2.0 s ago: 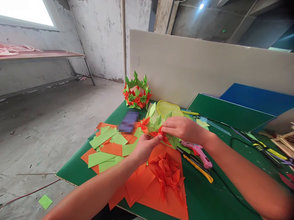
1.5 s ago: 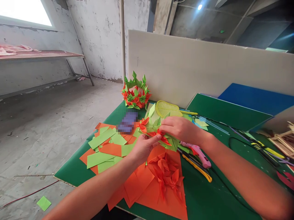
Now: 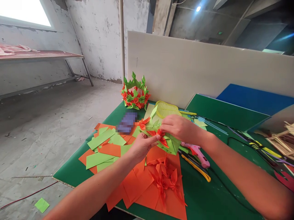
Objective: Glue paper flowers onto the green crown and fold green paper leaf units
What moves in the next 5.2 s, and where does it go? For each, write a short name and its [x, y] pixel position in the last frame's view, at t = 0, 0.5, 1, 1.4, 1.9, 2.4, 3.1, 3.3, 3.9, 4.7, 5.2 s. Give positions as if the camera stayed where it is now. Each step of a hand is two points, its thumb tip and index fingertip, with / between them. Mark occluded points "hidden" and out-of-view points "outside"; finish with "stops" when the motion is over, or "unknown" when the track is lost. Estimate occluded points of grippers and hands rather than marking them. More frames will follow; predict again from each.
pink hot glue gun: [196, 151] [196, 151] [196, 151] [196, 151] [196, 151] [194, 148] [199, 128] [187, 126] [188, 126] [189, 126] [185, 128]
orange paper flower: [159, 135] [157, 131] [157, 130] [155, 126] [145, 121] stops
left hand: [161, 136]/[161, 130] [157, 132]/[155, 132] [156, 131]/[152, 136] [154, 129]/[158, 131] [160, 134]/[156, 132] [160, 132]/[150, 135] [162, 134]/[149, 136] [162, 134]/[151, 135] [161, 134]/[154, 131] [160, 134]/[149, 135] [160, 134]/[151, 134]
right hand: [163, 129]/[163, 131] [178, 141]/[173, 123] [181, 133]/[177, 132] [182, 129]/[176, 132] [186, 127]/[182, 121] [192, 149]/[197, 148] [192, 141]/[208, 133] [183, 137]/[196, 130] [187, 136]/[194, 130] [192, 134]/[195, 132] [190, 135]/[192, 135]

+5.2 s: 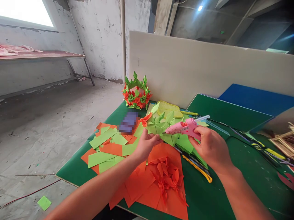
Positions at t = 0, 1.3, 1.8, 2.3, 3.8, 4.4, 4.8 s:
pink hot glue gun: [187, 128] [198, 140] [189, 150] [200, 162] stops
orange paper flower: [161, 166] [161, 166] [161, 166] [161, 166] [160, 131] [160, 128] [161, 129]
left hand: [162, 134]/[153, 134] [158, 132]/[148, 132] [158, 132]/[149, 131] [159, 132]/[151, 130] [160, 133]/[152, 132] [161, 134]/[149, 136] [161, 134]/[147, 136]
right hand: [192, 135]/[194, 135] [196, 145]/[206, 143] [191, 151]/[197, 151] [169, 161]/[158, 162] [169, 136]/[170, 136] [165, 138]/[164, 135] [165, 139]/[162, 134]

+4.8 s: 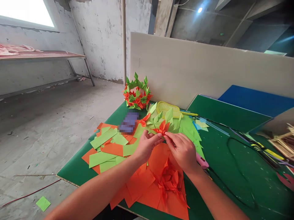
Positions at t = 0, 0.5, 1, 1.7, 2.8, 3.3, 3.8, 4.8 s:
pink hot glue gun: [202, 161] [202, 161] [202, 161] [202, 161] [202, 161] [202, 161] [202, 161] [190, 149]
orange paper flower: [145, 120] [146, 120] [146, 120] [147, 121] [148, 120] [149, 118] [150, 114] hidden
orange paper flower: [162, 129] [161, 133] [161, 134] [163, 135] [163, 135] [163, 134] [162, 130] [147, 119]
left hand: [162, 134]/[149, 137] [162, 134]/[155, 133] [163, 134]/[161, 132] [164, 136]/[164, 133] [164, 135]/[165, 132] [164, 134]/[160, 139] [171, 145]/[167, 140] [157, 127]/[151, 132]
right hand: [166, 139]/[163, 135] [170, 131]/[164, 131] [165, 130]/[164, 132] [166, 131]/[165, 133] [170, 129]/[166, 133] [170, 127]/[167, 131] [172, 124]/[167, 128] [191, 151]/[192, 152]

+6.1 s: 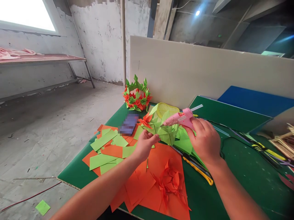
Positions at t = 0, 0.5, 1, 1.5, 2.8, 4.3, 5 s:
pink hot glue gun: [183, 119] [185, 120] [185, 123] [184, 124] [190, 130] [190, 152] [190, 152]
orange paper flower: [170, 175] [170, 175] [170, 175] [170, 175] [170, 175] [169, 174] [163, 133]
left hand: [160, 134]/[149, 136] [160, 134]/[150, 136] [160, 135]/[150, 137] [160, 134]/[149, 136] [160, 135]/[148, 137] [159, 134]/[148, 136] [163, 136]/[158, 130]
right hand: [186, 126]/[187, 119] [189, 128]/[189, 119] [191, 129]/[190, 121] [186, 131]/[189, 123] [187, 138]/[193, 131] [175, 167]/[172, 171] [169, 129]/[168, 132]

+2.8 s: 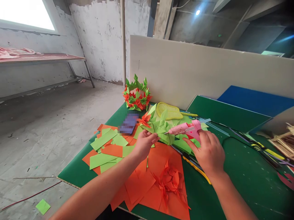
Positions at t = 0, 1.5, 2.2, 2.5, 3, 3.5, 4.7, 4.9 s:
pink hot glue gun: [190, 129] [189, 151] stops
orange paper flower: [170, 175] [169, 173] [163, 132] [161, 131] [158, 132] [159, 132] stops
left hand: [159, 134]/[148, 136] [159, 133]/[148, 135] [163, 135]/[158, 129] [162, 136]/[157, 130] [162, 134]/[156, 132] [161, 134]/[155, 134] [163, 135]/[156, 135] [163, 135]/[157, 134]
right hand: [187, 137]/[193, 130] [174, 166]/[172, 170] [169, 128]/[168, 131] [167, 126]/[166, 130] [163, 129]/[164, 131] stops

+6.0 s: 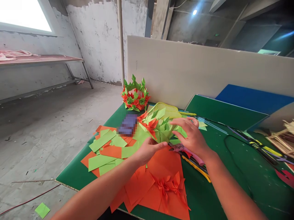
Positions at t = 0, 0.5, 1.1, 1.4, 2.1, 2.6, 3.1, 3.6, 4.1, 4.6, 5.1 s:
pink hot glue gun: [189, 152] [187, 150] [196, 144] [187, 127] [190, 120] [187, 122] [185, 126] [190, 119] [188, 128] [191, 134] [209, 144]
orange paper flower: [151, 126] [144, 120] [144, 120] [146, 121] [146, 121] [145, 121] [145, 121] [144, 121] [145, 122] [141, 120] [141, 120]
left hand: [168, 142]/[168, 137] [159, 132]/[157, 134] [159, 134]/[155, 137] [160, 135]/[157, 138] [160, 135]/[155, 138] [160, 135]/[155, 138] [160, 135]/[155, 138] [159, 135]/[154, 138] [161, 136]/[154, 138] [157, 132]/[152, 136] [157, 133]/[154, 134]
right hand: [175, 130]/[172, 124] [189, 152]/[191, 149] [200, 144]/[196, 147] [184, 137]/[190, 132] [191, 127]/[194, 121] [191, 129]/[192, 122] [187, 133]/[190, 124] [196, 127]/[194, 117] [186, 135]/[193, 128] [194, 141]/[193, 139] [212, 148]/[214, 155]

